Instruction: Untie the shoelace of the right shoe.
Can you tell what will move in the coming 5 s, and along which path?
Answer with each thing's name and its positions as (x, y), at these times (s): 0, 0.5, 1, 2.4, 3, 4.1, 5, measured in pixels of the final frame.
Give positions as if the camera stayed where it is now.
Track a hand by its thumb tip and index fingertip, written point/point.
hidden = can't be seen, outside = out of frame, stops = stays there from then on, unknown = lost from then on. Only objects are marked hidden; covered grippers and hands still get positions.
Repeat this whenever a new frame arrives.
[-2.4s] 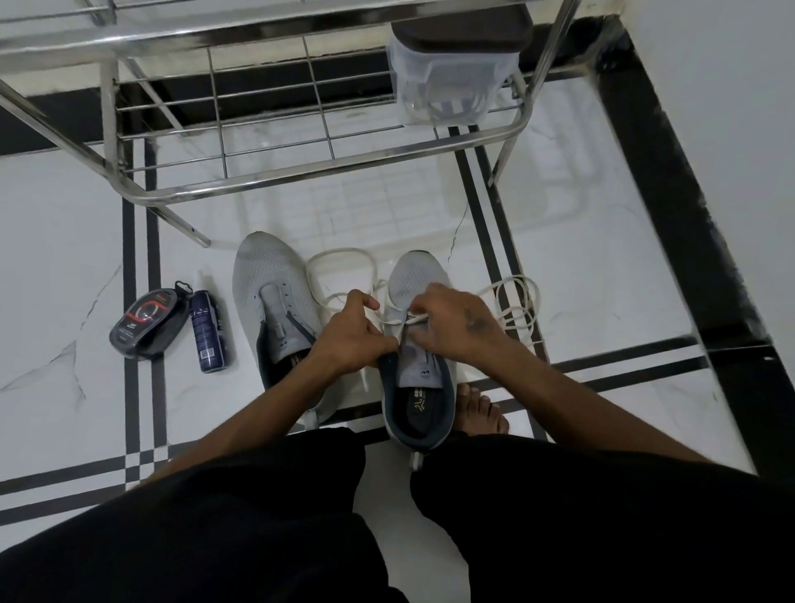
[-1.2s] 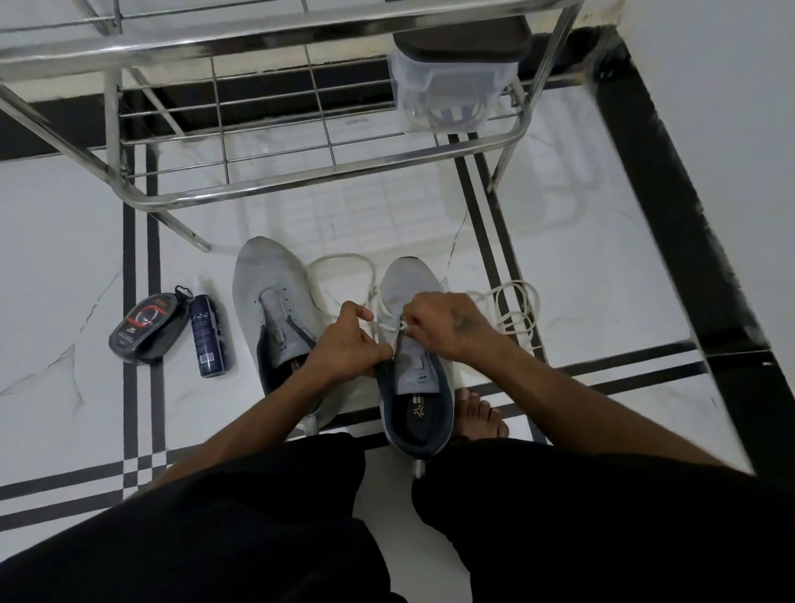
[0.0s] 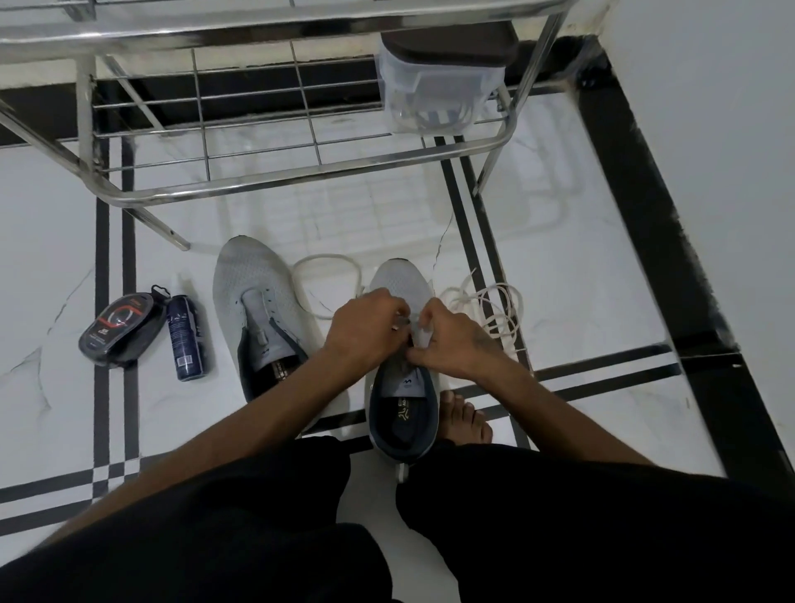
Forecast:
white shoelace: (407, 321) (392, 321) (399, 319) (401, 317) (362, 310) (376, 307) (392, 312)
left hand: (408, 322)/(404, 316) (379, 311)/(371, 313) (389, 315)/(387, 307) (399, 305)/(390, 290) (337, 296)/(335, 298) (355, 299)/(363, 292) (379, 312)/(381, 302)
right hand: (405, 352)/(420, 328) (413, 343)/(423, 340) (420, 344)/(427, 337) (427, 340)/(429, 329) stops

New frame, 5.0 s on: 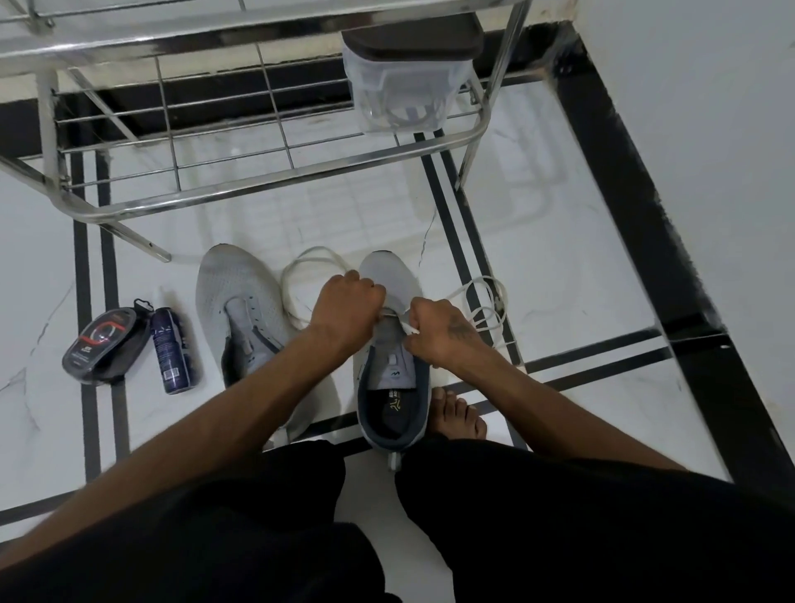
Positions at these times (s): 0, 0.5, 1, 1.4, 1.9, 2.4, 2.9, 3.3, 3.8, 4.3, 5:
grey sneaker (right-foot): (391, 354) (387, 359) (375, 363) (383, 355) (386, 347) (383, 355) (384, 355) (383, 353) (386, 356) stops
white shoelace: (379, 312) (380, 320) (345, 336) (366, 297) (405, 291) (378, 282) (363, 300) (303, 298) (297, 301) (315, 306) (289, 305)
left hand: (365, 313)/(367, 303) (375, 317)/(370, 306) (326, 324)/(332, 327) (386, 265)/(383, 273) (356, 302)/(362, 289) (369, 252)/(372, 256) (355, 307)/(352, 305) (256, 297)/(256, 287) (249, 296)/(257, 292) (295, 309)/(303, 299) (262, 306)/(268, 303)
right hand: (412, 338)/(415, 326) (400, 339)/(405, 325) (390, 332)/(397, 325) (361, 327)/(364, 288) (499, 285)/(494, 282) (358, 335)/(368, 335) (361, 340)/(366, 298) (360, 343)/(368, 301) (362, 346)/(369, 303) stops

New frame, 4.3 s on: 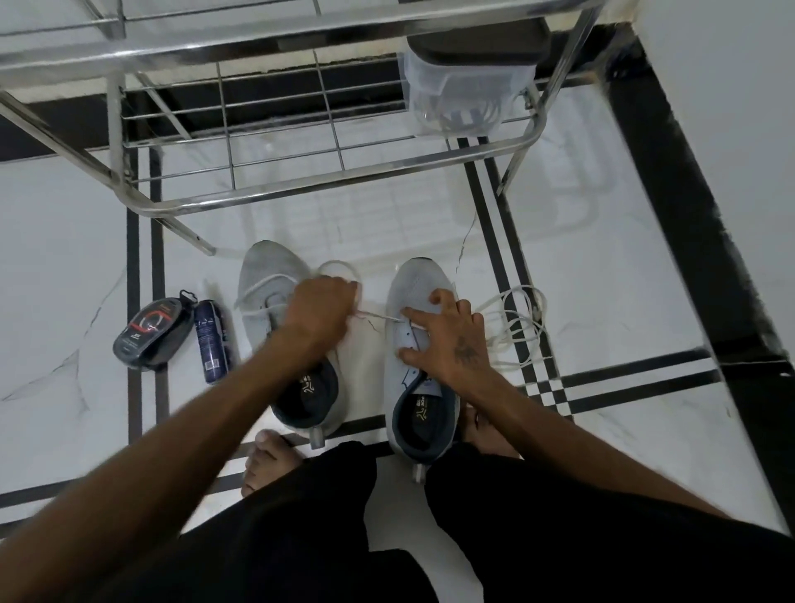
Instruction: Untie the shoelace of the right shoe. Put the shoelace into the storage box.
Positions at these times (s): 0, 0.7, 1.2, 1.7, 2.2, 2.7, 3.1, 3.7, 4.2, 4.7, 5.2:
grey sneaker (right-foot): (421, 361) (423, 363) (416, 366) (407, 354) (394, 351) (394, 351) (394, 351) (389, 346) (327, 346) (355, 386) (355, 386)
grey sneaker (left-foot): (291, 339) (291, 339) (291, 339) (291, 339) (291, 339) (291, 339) (291, 339) (274, 344) (250, 338) (256, 351) (256, 351)
white shoelace: (353, 307) (329, 304) (297, 290) (280, 283) (359, 258) (454, 197) (525, 303) (534, 338) stops
clear plastic storage box: (470, 88) (470, 88) (470, 88) (470, 88) (470, 88) (470, 88) (470, 88) (470, 88) (470, 88) (470, 88) (459, 76)
dark brown box lid: (478, 39) (478, 39) (478, 39) (478, 39) (478, 39) (478, 39) (478, 39) (478, 39) (478, 39) (478, 39) outside
left hand: (333, 308)/(341, 299) (302, 304)/(308, 301) (354, 320)/(358, 316) (327, 318)/(323, 316) (371, 258)/(374, 243) (374, 235)/(377, 217) (439, 344)/(452, 321) (341, 394)/(312, 336) (298, 394)/(284, 341) (352, 236)/(359, 223) (400, 48)/(416, 67)
right hand: (398, 351)/(405, 307) (397, 352)/(405, 309) (392, 358)/(394, 315) (374, 343)/(379, 301) (320, 323)/(335, 261) (519, 172)/(524, 222) (555, 262)/(538, 294) (387, 354)/(400, 305) (347, 357)/(350, 307) (521, 157)/(525, 152) (526, 30)/(538, 51)

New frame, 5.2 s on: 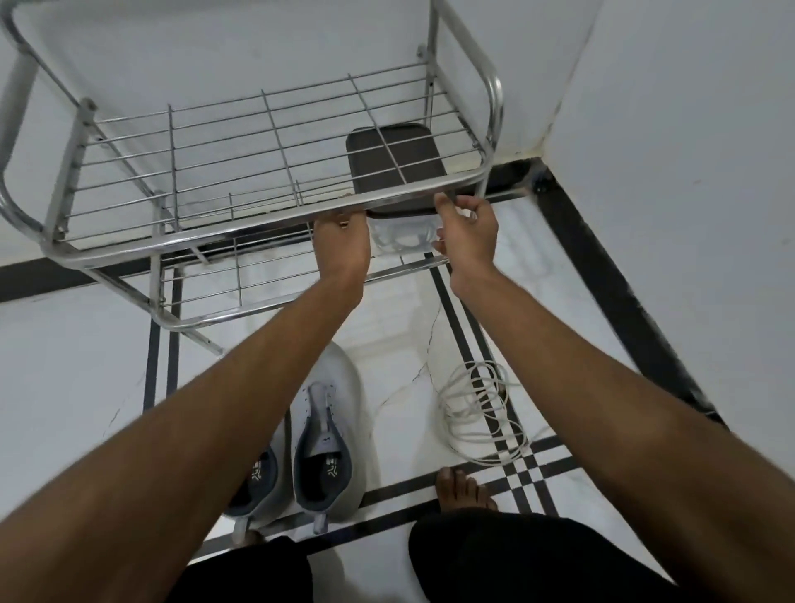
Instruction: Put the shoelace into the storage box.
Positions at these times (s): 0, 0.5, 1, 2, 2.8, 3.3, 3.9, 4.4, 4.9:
clear plastic storage box: (402, 218) (405, 250) (409, 264) (425, 418) (411, 414) (392, 409) (392, 409) (392, 409) (403, 408)
dark brown box lid: (399, 169) (401, 197) (407, 208) (422, 384) (411, 395) (427, 389) (440, 407) (466, 387) (471, 369)
left hand: (356, 211)/(368, 220) (372, 232)/(364, 234) (374, 236)/(365, 238) (383, 398)/(377, 436) (377, 418)/(379, 446) (418, 421)/(425, 429) (425, 451)/(459, 437) (378, 428)/(379, 396) (369, 448)/(372, 393)
right hand: (437, 195)/(450, 204) (436, 253)/(440, 255) (448, 257)/(442, 260) (469, 427)/(469, 427) (424, 421)/(431, 383) (420, 390)/(422, 384) (438, 408)/(442, 387) (497, 380)/(473, 371) (509, 371)/(488, 355)

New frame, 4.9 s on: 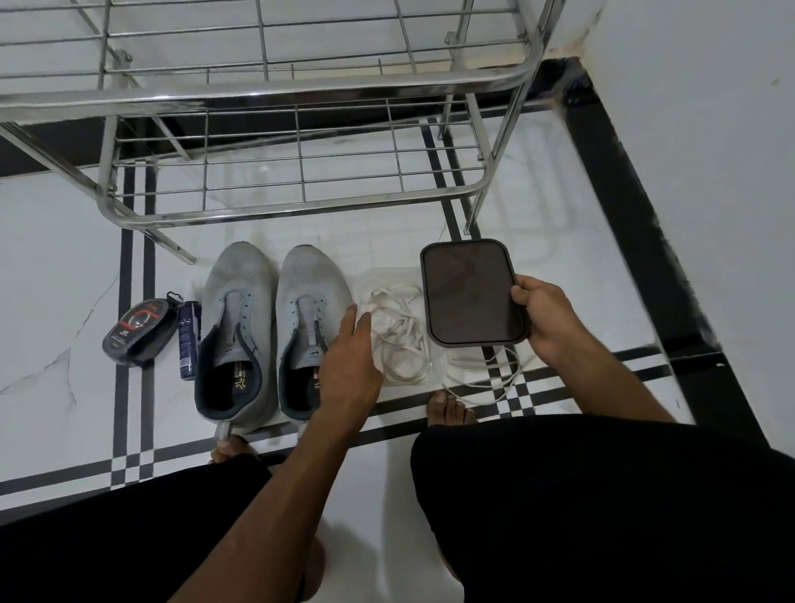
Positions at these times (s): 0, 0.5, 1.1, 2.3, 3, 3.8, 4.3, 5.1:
white shoelace: (484, 364) (484, 364) (484, 364) (484, 364) (484, 364) (484, 364) (500, 315) (514, 270)
white shoelace: (484, 370) (484, 370) (484, 370) (484, 370) (484, 370) (484, 370) (499, 322) (515, 281)
clear plastic storage box: (397, 326) (436, 334) (435, 325) stops
dark brown box lid: (473, 292) (448, 300) (350, 298) (240, 317) (230, 313) (308, 306) (359, 297) (319, 302)
bundle of white shoelaces: (397, 329) (410, 318) (419, 310) (300, 296) (311, 297) (369, 372) stops
left hand: (358, 365)/(364, 310) (397, 329)/(405, 317) (316, 308)/(314, 295) (194, 342)/(197, 318) (184, 340)/(180, 315) (259, 320)/(256, 300) (317, 314)/(318, 295) (279, 320)/(282, 295)
right hand: (514, 296)/(493, 278) (491, 300)/(473, 284) (412, 349)/(409, 303) (340, 272)/(337, 257) (342, 281)/(340, 272) (493, 297)/(480, 284) (476, 358)/(471, 302) (501, 229)/(503, 214)

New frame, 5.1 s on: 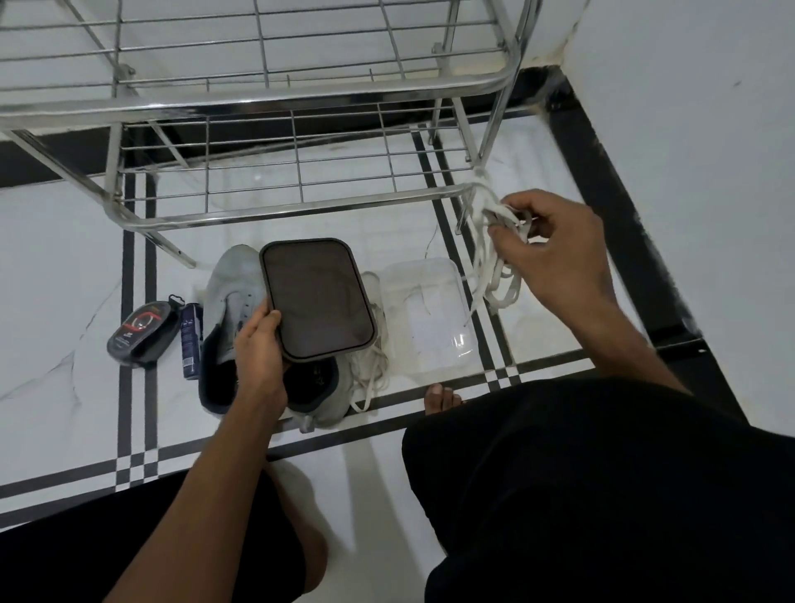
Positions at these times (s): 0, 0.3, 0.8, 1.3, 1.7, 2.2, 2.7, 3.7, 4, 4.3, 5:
white shoelace: (494, 246) (430, 280) (402, 281) (402, 281) (402, 281) (423, 264) (433, 301) hidden hidden hidden hidden
white shoelace: (497, 259) (437, 292) (429, 333) (429, 333) (429, 333) (429, 333) (429, 333) hidden hidden hidden hidden
dark brown box lid: (318, 298) (319, 302) (371, 291) (441, 301) (462, 323) (460, 324) (495, 309) (432, 310) stops
left hand: (280, 316)/(283, 292) (281, 314)/(280, 293) (349, 296)/(347, 277) (452, 323)/(463, 308) (385, 290)/(390, 258) (420, 251)/(418, 253) (417, 289)/(424, 288) (391, 322)/(390, 318) (390, 320)/(389, 320) (394, 314)/(390, 316) (388, 318)/(383, 317)
right hand: (488, 221)/(488, 207) (426, 267)/(430, 264) (440, 278)/(432, 266) (460, 291)/(451, 269) (488, 305)/(478, 291) (487, 313)/(478, 298) (519, 310)/(501, 299) (458, 285)/(446, 279) (458, 290)/(457, 295) (465, 289)/(462, 294) (457, 293)/(461, 285)

